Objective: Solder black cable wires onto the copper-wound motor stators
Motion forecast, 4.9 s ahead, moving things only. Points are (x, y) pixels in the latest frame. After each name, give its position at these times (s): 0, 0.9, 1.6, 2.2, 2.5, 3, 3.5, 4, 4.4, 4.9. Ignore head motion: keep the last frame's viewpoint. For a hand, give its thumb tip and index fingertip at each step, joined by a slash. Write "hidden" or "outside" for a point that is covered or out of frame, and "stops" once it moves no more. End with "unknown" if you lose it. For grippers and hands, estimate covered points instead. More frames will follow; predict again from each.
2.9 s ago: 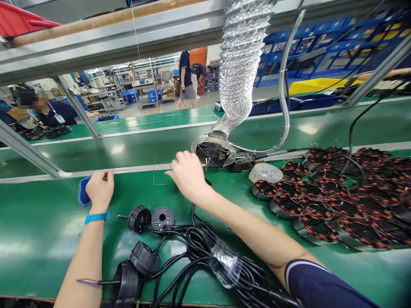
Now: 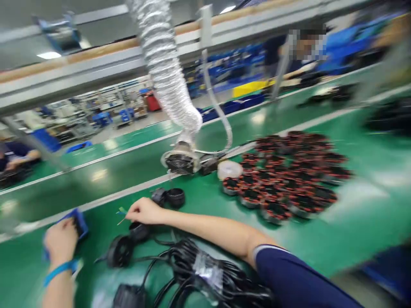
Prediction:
left hand: (81, 218)/(84, 215) (115, 211)/(114, 204) (115, 211)/(114, 205) (115, 212)/(115, 207) (115, 212)/(115, 207) (117, 212)/(117, 207) (117, 217)/(116, 216) (121, 213)/(119, 212) (115, 208)/(114, 207) (115, 209)/(114, 207)

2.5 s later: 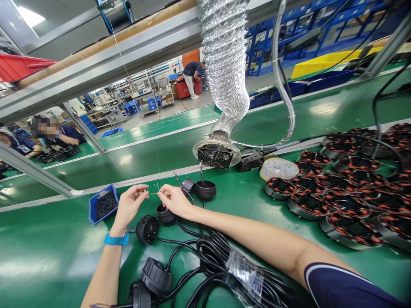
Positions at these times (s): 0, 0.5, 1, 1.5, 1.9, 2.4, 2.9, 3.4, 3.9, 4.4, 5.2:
right hand: (159, 194)/(160, 198) (158, 194)/(160, 198) (157, 195)/(158, 199) (158, 194)/(158, 201) (159, 194)/(159, 203) (159, 195)/(158, 203) (158, 196)/(158, 204) (155, 200)/(154, 207) (155, 201)/(153, 207) (157, 197)/(157, 205) (160, 200)/(164, 201)

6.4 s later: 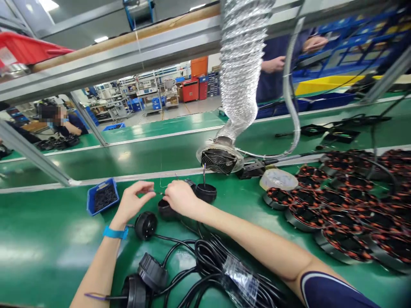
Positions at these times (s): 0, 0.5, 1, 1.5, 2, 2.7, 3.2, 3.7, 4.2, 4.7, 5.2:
black round housing with cable: (168, 210) (183, 199) stops
black round housing with cable: (146, 225) (146, 225) (155, 233) (160, 224) (166, 219) (167, 215) stops
left hand: (151, 191)/(151, 185) (112, 190)/(111, 189) (113, 190)/(112, 191) (109, 187)/(109, 187) (106, 189)/(107, 186) (145, 187)/(144, 185) (145, 189)/(140, 185) (147, 191)/(143, 188) (153, 193)/(147, 191) (147, 188)/(143, 183) (144, 188)/(140, 184)
right hand: (166, 196)/(171, 196) (142, 248)/(131, 229) (148, 233)/(158, 228) (149, 206)/(147, 200) (151, 203)/(150, 207) (155, 194)/(152, 196) stops

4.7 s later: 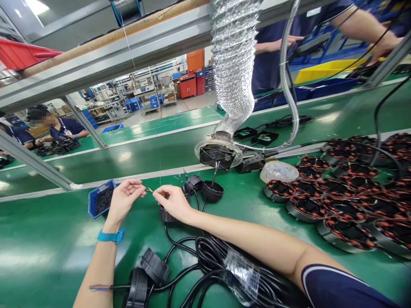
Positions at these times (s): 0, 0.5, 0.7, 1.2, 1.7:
left hand: (146, 188)/(142, 183) (143, 188)/(139, 185) (144, 188)/(139, 185) (146, 193)/(141, 189) (148, 193)/(144, 194)

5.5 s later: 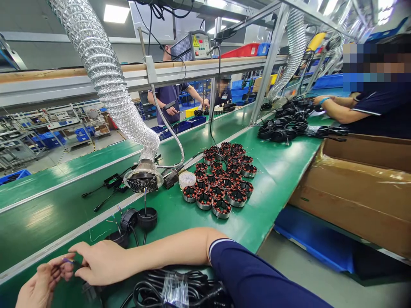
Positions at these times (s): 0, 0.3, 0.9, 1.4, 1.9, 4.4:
black round housing with cable: (96, 289) (87, 285) (74, 298) stops
taped bundle of black cables: (175, 289) (175, 289) (175, 289) (175, 289) (175, 289) (163, 248)
left hand: (52, 258)/(67, 260) (52, 255)/(72, 259) (48, 259)/(69, 255) (46, 261)/(67, 256) (44, 263)/(62, 258) outside
right hand: (73, 278)/(69, 251) (68, 295)/(66, 273) outside outside outside outside/(125, 303)

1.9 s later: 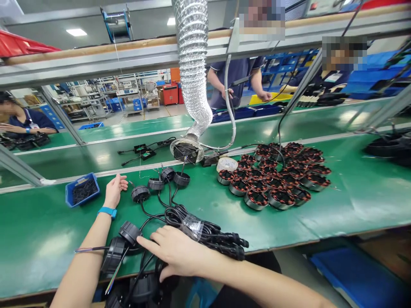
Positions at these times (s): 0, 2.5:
black round housing with cable: (145, 289) (141, 268)
taped bundle of black cables: (193, 228) (191, 201)
left hand: (121, 174)/(127, 177) (124, 287)/(140, 285)
right hand: (156, 283)/(139, 238) (155, 231)/(160, 213)

